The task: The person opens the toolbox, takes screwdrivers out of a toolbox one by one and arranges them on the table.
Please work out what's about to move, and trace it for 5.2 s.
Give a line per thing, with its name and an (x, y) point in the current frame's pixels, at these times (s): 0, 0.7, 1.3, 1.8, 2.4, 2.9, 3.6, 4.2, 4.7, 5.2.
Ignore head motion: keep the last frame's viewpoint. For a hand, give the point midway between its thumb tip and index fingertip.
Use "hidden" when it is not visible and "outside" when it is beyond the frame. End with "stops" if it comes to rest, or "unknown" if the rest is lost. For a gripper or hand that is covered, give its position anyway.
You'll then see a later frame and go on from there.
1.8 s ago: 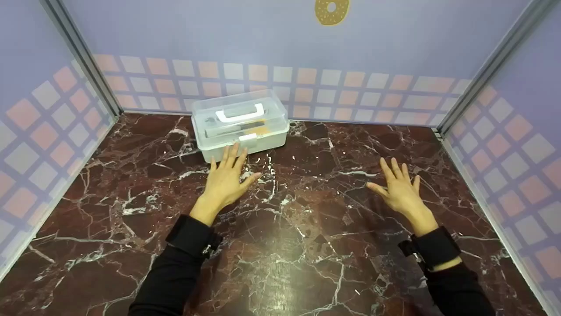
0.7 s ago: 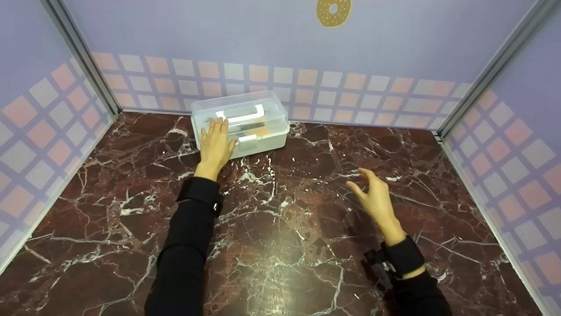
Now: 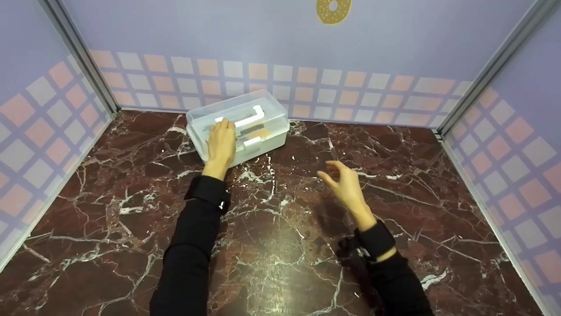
white plastic toolbox with clear lid: (238, 129) (248, 148) (261, 162) (270, 174) (284, 187) (304, 204) (311, 214) stops
left hand: (229, 131) (260, 150) (280, 160) (294, 171) (267, 162) (284, 183) (289, 194) stops
right hand: (319, 164) (293, 136) (291, 136) (297, 142) (312, 154) (329, 168) (339, 180) (336, 197) (337, 202) (342, 200)

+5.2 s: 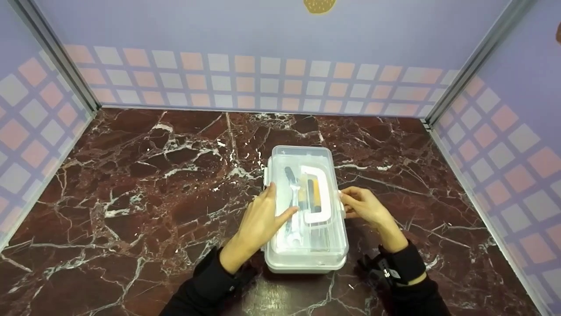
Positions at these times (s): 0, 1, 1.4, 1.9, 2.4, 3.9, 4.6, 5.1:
left hand: (282, 190) (281, 191) (282, 190) (276, 187) (268, 188) (318, 229) (249, 215) (193, 220)
right hand: (334, 193) (337, 184) (334, 184) (331, 177) (326, 174) (334, 199) (331, 212) (331, 213)

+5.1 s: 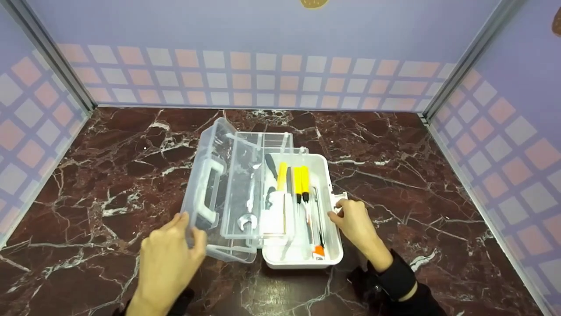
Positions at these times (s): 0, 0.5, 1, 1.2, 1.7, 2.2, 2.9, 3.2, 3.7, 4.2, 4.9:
yellow-handled screwdriver: (281, 184) (281, 184) (281, 184) (281, 184) (281, 184) (281, 184) (281, 184) (281, 184) (281, 184) (255, 191) (256, 194)
left hand: (189, 217) (174, 234) (175, 248) (176, 249) (170, 201) (190, 181) (192, 190) (192, 192) (193, 197) stops
right hand: (328, 208) (329, 208) (329, 207) (329, 207) (328, 207) (329, 207) (308, 179) (280, 174) (262, 171) stops

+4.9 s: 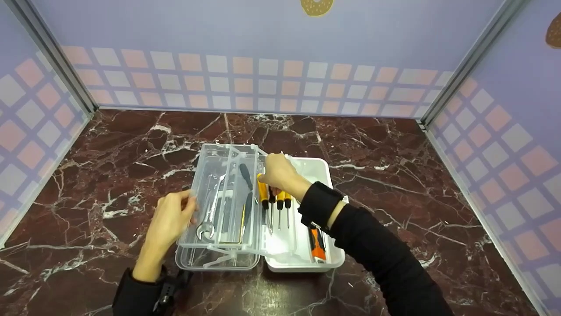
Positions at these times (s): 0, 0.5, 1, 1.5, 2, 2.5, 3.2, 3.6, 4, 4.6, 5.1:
yellow-handled screwdriver: (264, 196) (263, 196) (264, 194) (275, 175) (342, 150) (408, 171) (436, 205) (435, 207) stops
right hand: (263, 177) (258, 185) (261, 182) (270, 167) (334, 143) (401, 164) (432, 199) (431, 201) (429, 201) (429, 191) (388, 162)

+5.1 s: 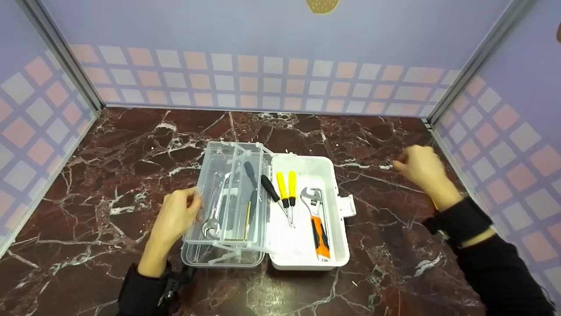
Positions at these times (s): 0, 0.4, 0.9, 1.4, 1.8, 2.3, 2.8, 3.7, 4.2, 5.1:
yellow-handled screwdriver: (284, 193) (284, 193) (284, 193) (284, 193) (284, 193) (282, 185) (290, 163) (403, 176) (433, 200) (431, 210)
right hand: (393, 161) (334, 161) (288, 170) (279, 178) (277, 177) (279, 173) (284, 152) (395, 160) (424, 186) (423, 196)

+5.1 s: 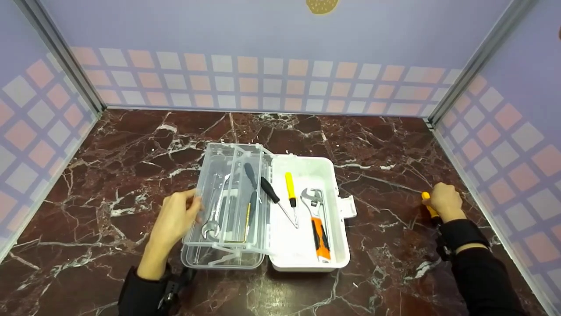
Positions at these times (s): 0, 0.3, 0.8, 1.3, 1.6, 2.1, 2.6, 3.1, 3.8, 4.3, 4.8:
yellow-handled screwdriver: (292, 194) (292, 194) (292, 194) (292, 194) (292, 194) (292, 194) (292, 194) (290, 195) (288, 188) (286, 176) (331, 160)
right hand: (425, 197) (425, 197) (430, 185) (407, 151) (363, 145) (299, 163) (286, 168) (284, 173) (286, 174) (280, 161) (321, 145)

